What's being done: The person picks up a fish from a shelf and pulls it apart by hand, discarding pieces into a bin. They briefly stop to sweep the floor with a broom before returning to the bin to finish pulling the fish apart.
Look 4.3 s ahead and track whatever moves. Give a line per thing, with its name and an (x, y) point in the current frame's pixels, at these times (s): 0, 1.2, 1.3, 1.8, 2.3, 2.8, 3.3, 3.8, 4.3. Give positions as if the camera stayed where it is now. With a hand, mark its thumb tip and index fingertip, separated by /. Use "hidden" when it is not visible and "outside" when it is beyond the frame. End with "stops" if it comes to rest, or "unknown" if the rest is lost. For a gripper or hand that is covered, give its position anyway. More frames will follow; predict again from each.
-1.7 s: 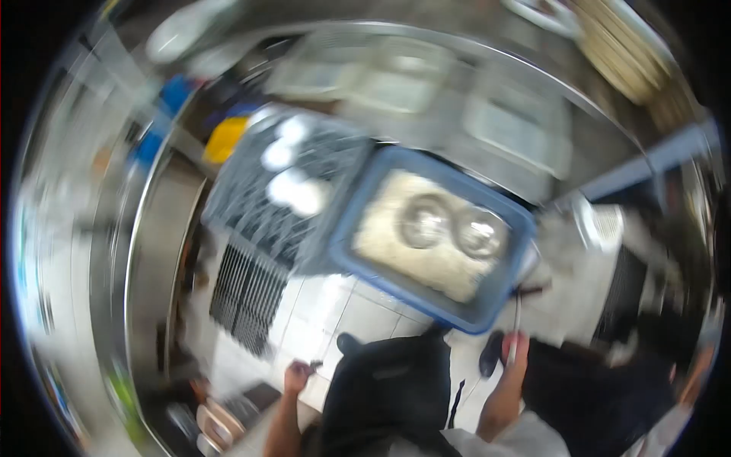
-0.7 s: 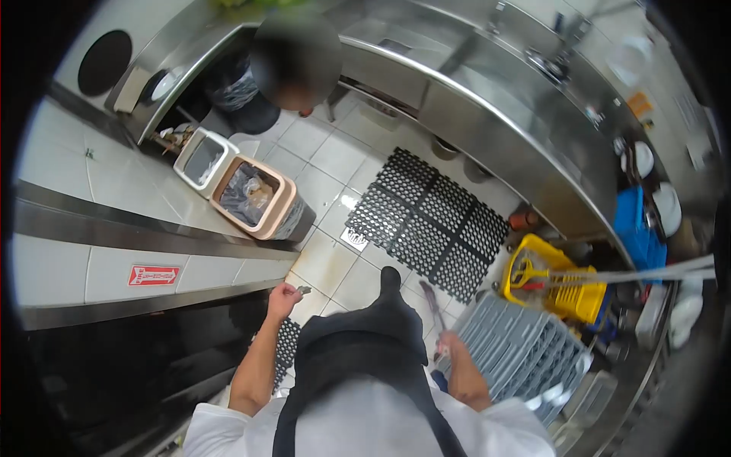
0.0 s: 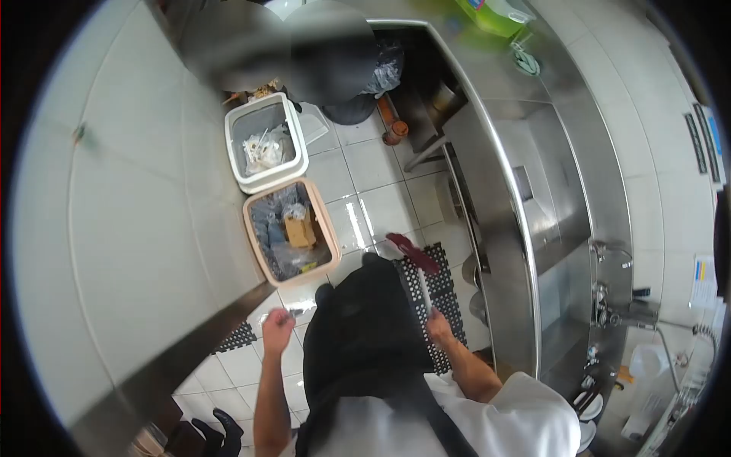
small cooked fish: (292, 314) (351, 318) (353, 320) (345, 364) (363, 419) (358, 422) (375, 431) (358, 422) (368, 394)
red broom with white handle: (421, 278) (350, 179) (354, 199) (378, 198) (374, 244) (371, 280) (358, 300) (334, 315) (378, 267)
left hand: (291, 318)/(287, 314) (351, 320)/(349, 321) (353, 321)/(350, 321) (346, 365)/(344, 368) (363, 424)/(361, 424) (360, 425)/(357, 425) (375, 433)/(373, 433) (359, 424)/(357, 424) (369, 396)/(366, 397)
right hand: (429, 311)/(426, 309) (363, 186)/(361, 180) (370, 206)/(369, 202) (381, 216)/(385, 220) (380, 265)/(381, 267) (382, 295)/(382, 292) (374, 312)/(370, 307) (352, 316)/(352, 311) (401, 282)/(398, 277)

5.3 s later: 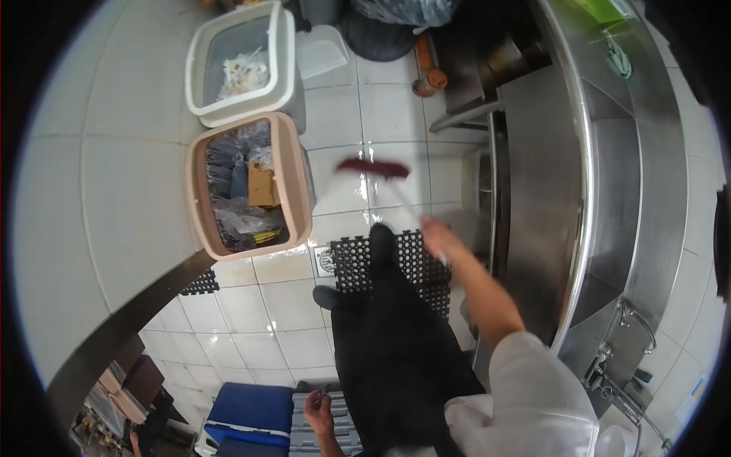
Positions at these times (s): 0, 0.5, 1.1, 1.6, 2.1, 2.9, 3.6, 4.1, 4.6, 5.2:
small cooked fish: (319, 399) (323, 376) (328, 392) outside (265, 430) hidden hidden hidden hidden hidden
red broom with white handle: (396, 194) (370, 234) (344, 292) (255, 274) (252, 259) stops
left hand: (326, 394)/(318, 388) (328, 381)/(322, 377) (331, 394)/(324, 388) outside (265, 434)/(263, 429) unknown
right hand: (424, 227)/(422, 230) (376, 258)/(376, 250) (346, 325)/(351, 324) (233, 262)/(235, 269) (304, 442)/(305, 427) unknown

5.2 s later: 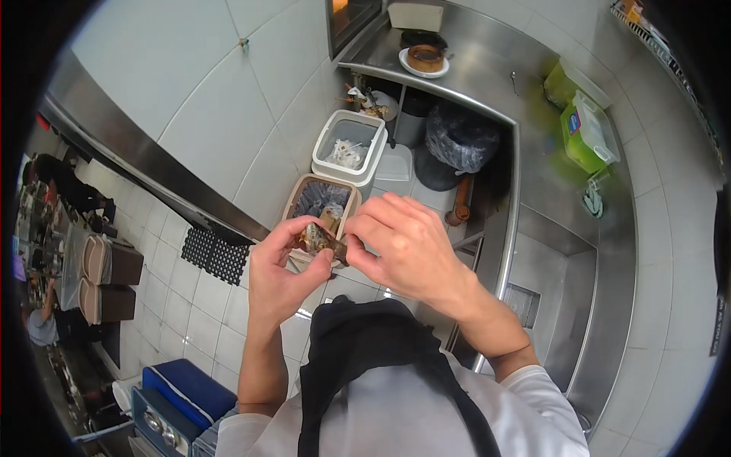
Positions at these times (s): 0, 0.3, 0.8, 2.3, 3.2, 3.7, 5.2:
small cooked fish: (322, 240) (273, 276) (241, 296) (331, 240) (328, 241) stops
left hand: (327, 251)/(320, 219) (274, 277)/(265, 261) (240, 302)/(232, 297) (329, 258)/(317, 247) (325, 257)/(314, 249) (324, 262)/(312, 254) (325, 260)/(316, 238)
right hand: (361, 237)/(361, 228) (413, 170)/(416, 153) (331, 141)/(332, 137) (339, 238)/(349, 222) (331, 235)/(350, 213) (327, 238)/(346, 221) (332, 243)/(343, 223)

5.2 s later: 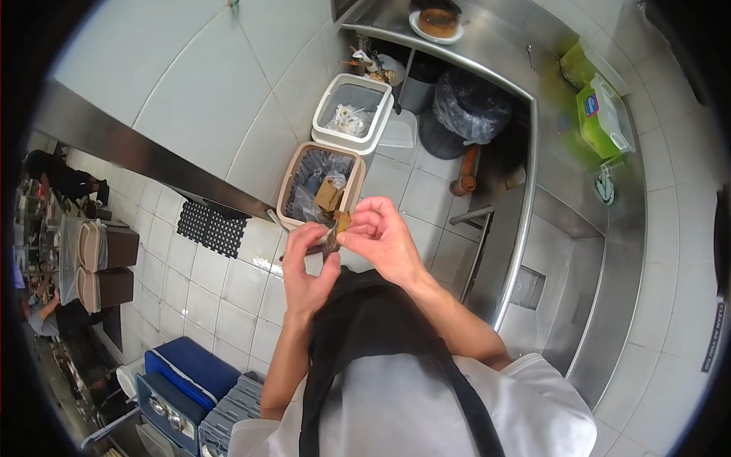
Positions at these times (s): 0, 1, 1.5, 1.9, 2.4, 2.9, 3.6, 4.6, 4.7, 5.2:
small cooked fish: (335, 234) (332, 261) (331, 257) (327, 249) (333, 247) (308, 234) (309, 229) (316, 232) (318, 232) (325, 223)
left hand: (334, 250)/(324, 226) (325, 269)/(330, 252) (324, 265)/(328, 249) (321, 254)/(325, 241) (329, 245)/(330, 232) (291, 238)/(290, 220) (303, 231)/(302, 215) (291, 225)/(293, 214) (292, 224)/(296, 213) (300, 227)/(297, 215)
right hand: (343, 233)/(355, 208) (337, 274)/(334, 251) (333, 271)/(327, 248) (329, 257)/(330, 238) (342, 256)/(340, 238) (407, 209)/(419, 193) (322, 236)/(319, 225) (332, 239)/(328, 219) (333, 238)/(330, 220) (334, 231)/(335, 205)

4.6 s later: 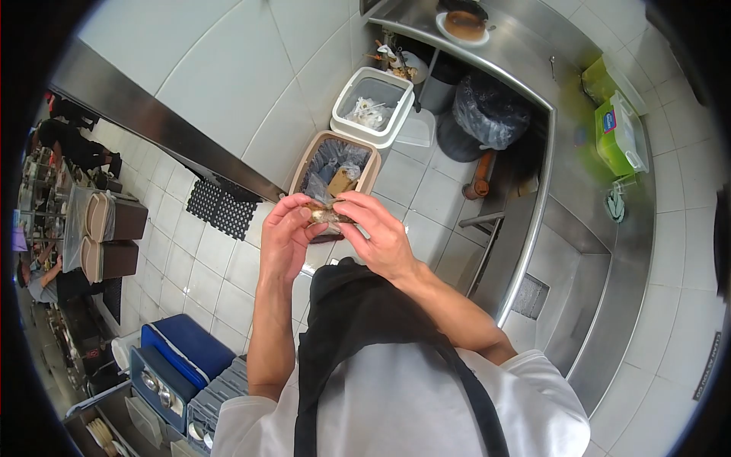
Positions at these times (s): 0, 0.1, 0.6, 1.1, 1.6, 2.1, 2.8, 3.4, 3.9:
small cooked fish: (328, 216) (329, 216) (337, 208) (350, 204) (393, 187) (401, 188) (417, 188) stops
left hand: (303, 207)/(307, 196) (305, 207)/(309, 196) (312, 209)/(311, 198) (331, 218)/(319, 202) (337, 255)/(321, 223) outside outside outside outside
right hand: (343, 224)/(340, 204) (344, 223)/(343, 204) (346, 216)/(349, 191) (371, 202)/(374, 184) (403, 189)/(404, 174) (412, 185)/(412, 172) (426, 179)/(425, 169) (432, 180)/(426, 173) (431, 180)/(427, 175)

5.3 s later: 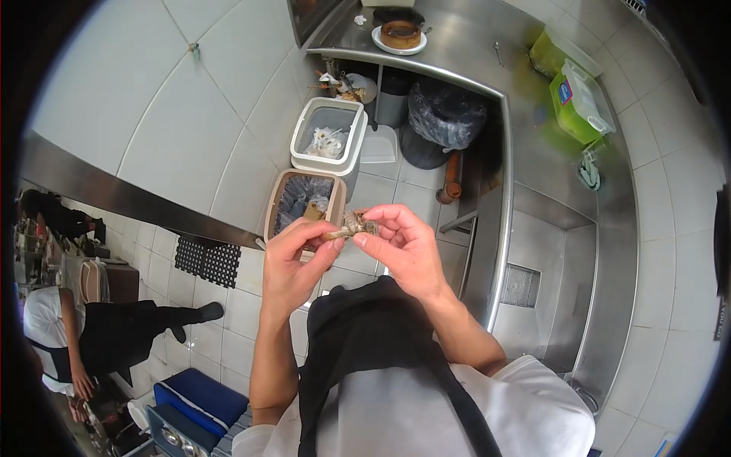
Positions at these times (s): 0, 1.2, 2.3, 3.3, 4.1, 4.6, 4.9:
small cooked fish: (354, 226) (383, 207) (407, 210) (223, 248) (318, 251) (336, 193) (324, 197)
left hand: (340, 241)/(336, 225) outside (227, 218)/(231, 203) (216, 260)/(206, 254) (321, 246)/(315, 252) (347, 189)/(333, 195) (361, 115)/(359, 69)
right hand: (361, 239)/(364, 215) (395, 201)/(391, 192) (422, 203)/(409, 179) (229, 239)/(226, 233) (308, 245)/(306, 250) (326, 186)/(322, 191) (318, 188)/(314, 192)

